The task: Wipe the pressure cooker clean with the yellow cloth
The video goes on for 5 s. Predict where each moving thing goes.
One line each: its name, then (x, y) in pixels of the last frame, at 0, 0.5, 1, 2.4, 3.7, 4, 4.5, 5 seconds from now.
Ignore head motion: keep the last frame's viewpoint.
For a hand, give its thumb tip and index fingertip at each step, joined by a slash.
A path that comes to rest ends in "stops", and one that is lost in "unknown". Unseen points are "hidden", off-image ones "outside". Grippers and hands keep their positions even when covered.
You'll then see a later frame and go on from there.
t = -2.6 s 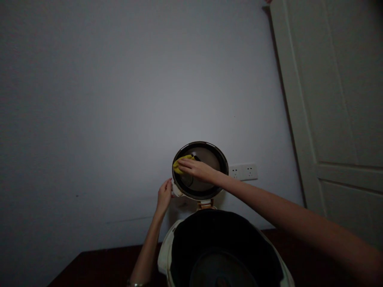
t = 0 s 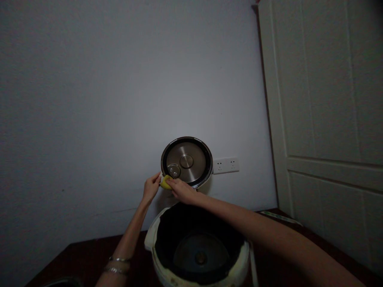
yellow cloth: (166, 183) (193, 189) (210, 157) (208, 169) (203, 142) (211, 161) (192, 150) (166, 161)
right hand: (174, 189)/(165, 182) (202, 187)/(195, 188) (212, 160)/(213, 163) (209, 171)/(212, 173) (207, 147)/(208, 148) (213, 170)/(209, 169) (192, 152)/(189, 147) (168, 165)/(162, 159)

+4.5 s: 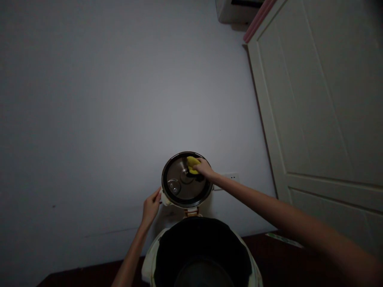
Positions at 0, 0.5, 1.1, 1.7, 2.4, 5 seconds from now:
yellow cloth: (193, 165) (167, 176) (204, 199) (183, 154) (210, 181) hidden
right hand: (194, 167)/(191, 162) (170, 180)/(164, 174) (210, 197)/(206, 198) (187, 164)/(189, 164) (208, 189)/(207, 188) unknown

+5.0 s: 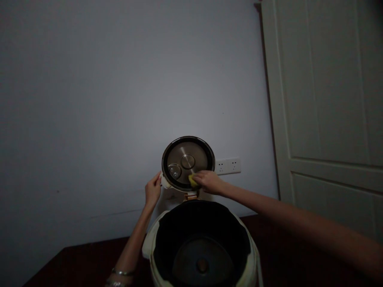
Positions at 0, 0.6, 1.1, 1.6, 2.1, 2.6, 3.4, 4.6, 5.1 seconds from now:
yellow cloth: hidden (167, 180) (196, 189) (168, 156) (175, 144) (205, 153) (182, 188) (205, 183) (204, 184)

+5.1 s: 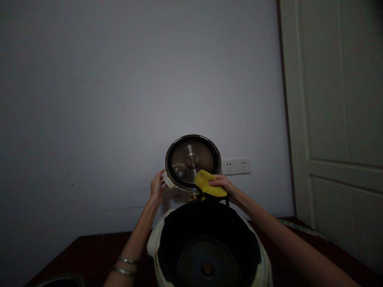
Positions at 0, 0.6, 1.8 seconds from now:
yellow cloth: (209, 184) (187, 168) (168, 182)
left hand: (163, 173)/(165, 170) (187, 172)/(185, 164) (163, 190)/(170, 184)
right hand: (208, 184)/(203, 181) (185, 168)/(184, 160) (216, 154)/(217, 151)

